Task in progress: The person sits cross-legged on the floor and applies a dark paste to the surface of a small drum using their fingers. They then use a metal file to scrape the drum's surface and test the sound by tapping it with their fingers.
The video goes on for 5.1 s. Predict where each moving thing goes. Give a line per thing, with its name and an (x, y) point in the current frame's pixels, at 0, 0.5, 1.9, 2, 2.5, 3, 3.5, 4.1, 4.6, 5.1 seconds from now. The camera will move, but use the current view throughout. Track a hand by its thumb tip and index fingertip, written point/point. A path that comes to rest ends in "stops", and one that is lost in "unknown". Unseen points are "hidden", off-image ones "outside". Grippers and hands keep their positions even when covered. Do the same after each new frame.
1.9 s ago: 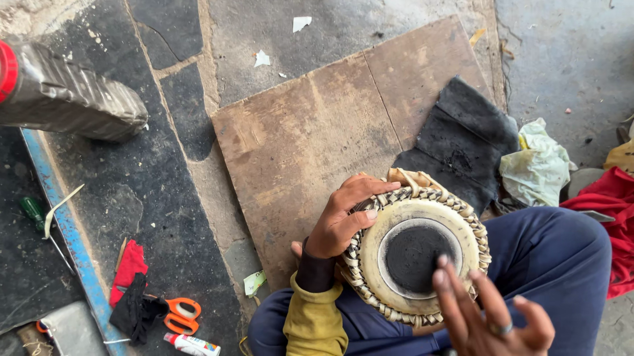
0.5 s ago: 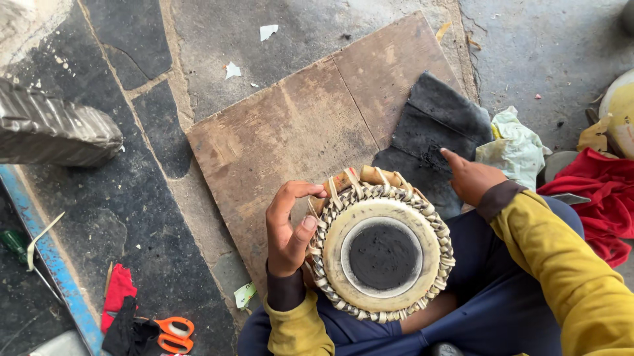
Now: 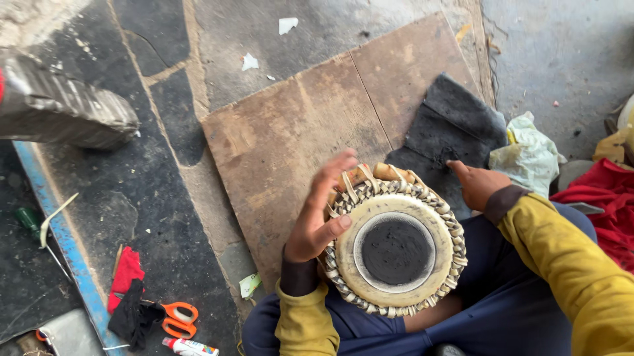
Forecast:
left hand: (347, 221)/(351, 166) (347, 221)/(356, 190) stops
right hand: (466, 185)/(452, 162) (462, 247)/(467, 216) (388, 346)/(377, 271) (383, 339)/(379, 263) (399, 354)/(393, 262) (423, 339)/(399, 257) (410, 337)/(385, 255) (395, 322)/(379, 240) (484, 224)/(493, 179) (456, 208)/(456, 187)

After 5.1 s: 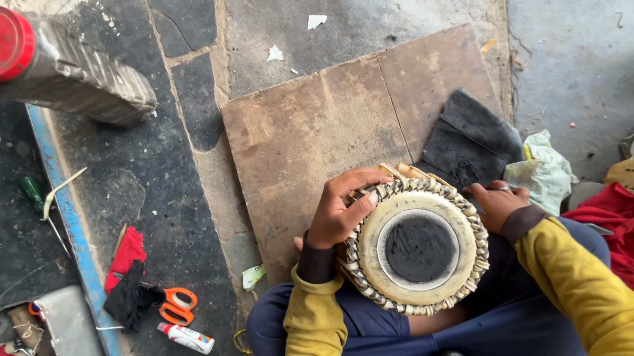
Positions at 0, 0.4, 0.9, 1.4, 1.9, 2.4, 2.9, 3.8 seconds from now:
right hand: (468, 210)/(469, 190) (504, 178)/(500, 158) (543, 204)/(530, 167) (434, 332)/(428, 268) (399, 325)/(410, 240) (413, 298)/(405, 248) (413, 285)/(404, 251) (430, 300)/(429, 265)

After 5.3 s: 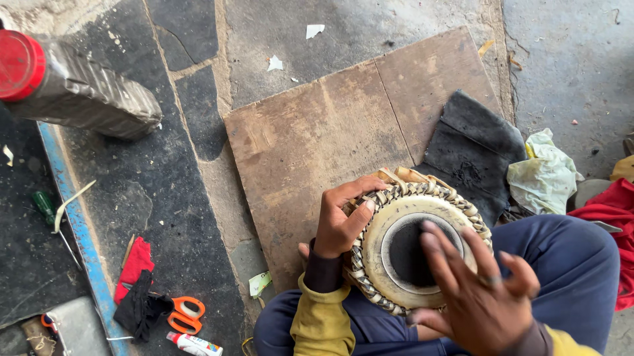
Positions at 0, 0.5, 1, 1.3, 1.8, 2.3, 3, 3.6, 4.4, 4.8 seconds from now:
left hand: (369, 206)/(381, 187) (355, 197)/(344, 207) (378, 218)/(397, 178) (380, 218)/(399, 179) (377, 212)/(390, 191) (378, 214)/(389, 196) (374, 215)/(388, 196) (374, 216)/(385, 195) (376, 206)/(379, 180) (383, 232)/(399, 180)
right hand: (407, 308)/(431, 236) (466, 256)/(481, 194) (434, 319)/(424, 278) (409, 351)/(404, 272) (415, 312)/(420, 272) (433, 307)/(433, 269) (396, 342)/(404, 266) (405, 314)/(416, 261) (457, 233)/(472, 187) (421, 301)/(403, 251)

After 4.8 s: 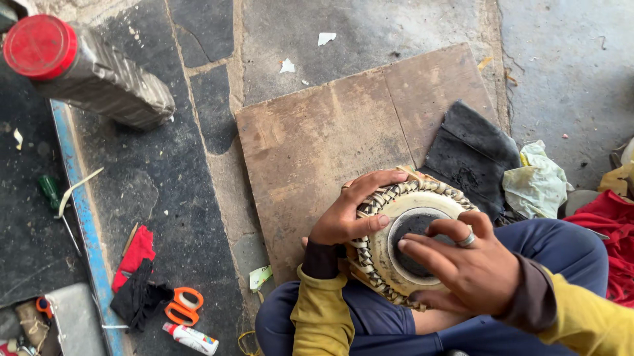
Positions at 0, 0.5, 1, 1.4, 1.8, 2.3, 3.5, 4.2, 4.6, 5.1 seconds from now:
left hand: (387, 224)/(403, 177) (388, 224)/(401, 174) (389, 225)/(401, 170) (391, 226)/(403, 172) (388, 228)/(405, 176) (378, 224)/(408, 187) (375, 220)/(401, 188) stops
right hand: (420, 294)/(404, 244) (422, 317)/(399, 246) (434, 314)/(419, 245) (431, 322)/(428, 257) (441, 305)/(441, 234) (413, 337)/(412, 261) (414, 320)/(416, 274) (408, 322)/(415, 263) (435, 306)/(439, 265) (413, 305)/(427, 243)

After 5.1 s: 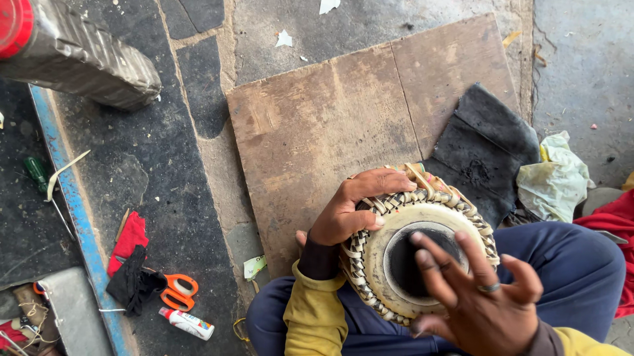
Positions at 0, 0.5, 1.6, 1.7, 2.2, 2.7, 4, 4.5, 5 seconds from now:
small tabla drum with black center: (419, 253) (421, 252) (452, 244) (443, 238) (429, 232) stops
left hand: (372, 226)/(405, 189) (371, 223)/(404, 187) (392, 202)/(408, 167) (361, 195)/(371, 164) (303, 241)/(307, 226) (301, 233)/(306, 219) (313, 230)/(313, 217) stops
right hand: (410, 313)/(429, 248) (407, 328)/(412, 274) outside outside (628, 236)/outside (603, 214)/outside (589, 214)/(613, 201) (587, 213)/(607, 201) (586, 212)/(606, 201)

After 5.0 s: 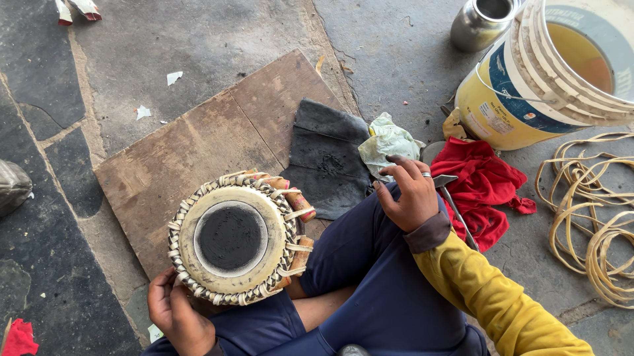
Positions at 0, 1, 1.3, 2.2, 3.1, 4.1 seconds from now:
curved flat metal file: hidden (338, 44) (338, 44) (374, 106) (383, 255) (434, 334)
left hand: (175, 282)/(173, 269) (176, 285)/(175, 271) (172, 295)/(175, 279) (152, 350)/(159, 336) (398, 294)/(374, 243) (371, 283)/(371, 273)
right hand: (377, 184)/(383, 172) (372, 189)/(377, 176) (368, 180)/(370, 163) (430, 132)/(436, 134) (406, 277)/(406, 271) (481, 298)/(476, 346)

